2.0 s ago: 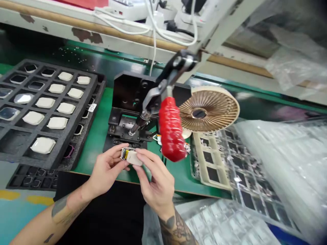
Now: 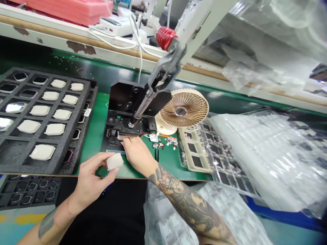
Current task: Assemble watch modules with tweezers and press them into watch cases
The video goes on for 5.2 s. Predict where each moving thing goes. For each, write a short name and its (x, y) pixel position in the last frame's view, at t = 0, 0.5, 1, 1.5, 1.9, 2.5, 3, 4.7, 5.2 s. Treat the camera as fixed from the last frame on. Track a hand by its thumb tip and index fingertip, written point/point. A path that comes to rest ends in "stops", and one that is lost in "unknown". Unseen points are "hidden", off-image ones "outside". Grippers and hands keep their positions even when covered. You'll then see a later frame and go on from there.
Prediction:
cream watch case: (114, 162) (123, 138) stops
cream watch case: (122, 137) (143, 149) (129, 154) (116, 157) (114, 155) (113, 160) (115, 161) (10, 151) (10, 151)
cream watch case: (3, 124) (3, 124) (3, 124) (3, 124) (3, 124) (3, 124) hidden (1, 124) (83, 167)
cream watch back cover: (114, 161) (123, 138) stops
left hand: (115, 168)/(114, 155) (121, 141)/(124, 139) (125, 155)/(129, 150) (113, 161)/(116, 154) (112, 160)/(114, 152) (110, 164)/(114, 160) (113, 163)/(119, 160) (7, 124)/(14, 118) (93, 170)/(99, 153)
right hand: (123, 143)/(118, 136) (144, 157)/(143, 142) (132, 159)/(133, 144) (121, 157)/(117, 153) (118, 156)/(115, 146) (115, 161)/(112, 158) (120, 158)/(117, 158) (148, 157)/(154, 148) (199, 70)/(184, 58)

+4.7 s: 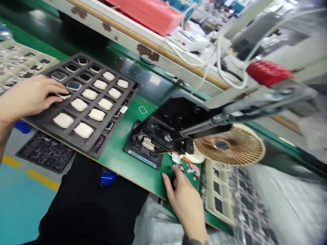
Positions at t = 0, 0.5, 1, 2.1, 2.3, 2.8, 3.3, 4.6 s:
red-handled press lever: (268, 73) (268, 73) (248, 168) (216, 158) stops
black tweezers: (178, 189) (178, 189) (178, 189) (219, 222) (206, 213) (180, 191) (185, 194) (171, 177)
cream watch case: (63, 95) (126, 162) (140, 158) (160, 170) (160, 169) (157, 169) (157, 167) (162, 177)
left hand: (67, 97)/(67, 92) (124, 166)/(136, 154) (142, 160)/(139, 151) (157, 170)/(156, 161) (158, 169)/(157, 162) (156, 172)/(157, 161) (157, 168)/(156, 160) (158, 177)/(153, 170)
right hand: (166, 175)/(173, 168) (324, 123)/(285, 98) (229, 134)/(211, 137) (196, 198)/(199, 191) (183, 195)/(187, 191) (165, 180)/(171, 178) (177, 188)/(176, 183) (172, 179)/(165, 170)

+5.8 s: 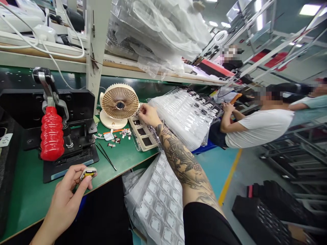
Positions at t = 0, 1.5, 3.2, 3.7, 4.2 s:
cream watch case: (88, 174) (90, 174) hidden hidden (85, 166)
cream watch back cover: hidden hidden hidden (171, 174) (94, 168)
left hand: (89, 176)/(88, 170) (93, 176)/(95, 170) unknown
right hand: (141, 113)/(140, 112) (143, 116)/(141, 113) (154, 180)/(153, 172) (172, 179)/(168, 168) (103, 170)/(95, 163)

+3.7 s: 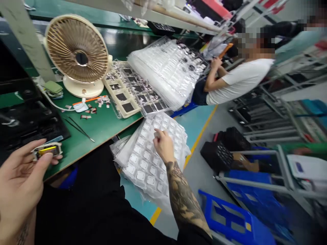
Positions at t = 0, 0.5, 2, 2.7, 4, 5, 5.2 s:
cream watch case: hidden hidden outside (34, 135) hidden hidden hidden
cream watch case: hidden (47, 144) outside outside outside hidden hidden
cream watch case: hidden hidden outside outside outside (31, 169) (62, 162)
cream watch back cover: hidden hidden outside (34, 135) hidden hidden hidden
cream watch back cover: (156, 135) (51, 144) outside outside outside hidden hidden
right hand: (157, 139)/(154, 131) (73, 144)/(53, 138) unknown

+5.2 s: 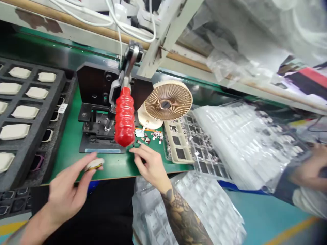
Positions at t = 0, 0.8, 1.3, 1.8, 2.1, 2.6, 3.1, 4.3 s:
black tweezers: (136, 150) (136, 166) (138, 166) (186, 175) (233, 164) (130, 155) stops
cream watch case: (95, 165) (110, 156) (108, 154) (98, 155) (97, 154) (99, 155) (103, 153) (112, 159)
left hand: (90, 167)/(90, 153) (110, 157)/(112, 147) (107, 156)/(107, 143) (106, 155)/(104, 141) (108, 159)/(104, 143) (107, 161)/(107, 150) (107, 160)/(106, 150) (110, 158)/(109, 162)
right hand: (136, 153)/(128, 151) (122, 161)/(118, 156) (127, 165)/(126, 159) (184, 171)/(179, 175) (222, 152)/(223, 146) (166, 138)/(159, 134) (173, 128)/(171, 129) (110, 163)/(107, 150)

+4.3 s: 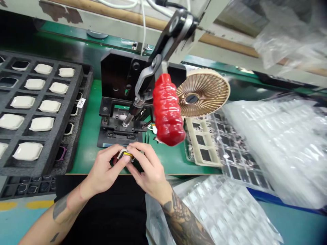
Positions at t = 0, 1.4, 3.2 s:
cream watch case: (126, 155) hidden (120, 146)
cream watch back cover: hidden (227, 194) (120, 144)
right hand: (128, 161)/(126, 147) (225, 195)/(228, 188) unknown

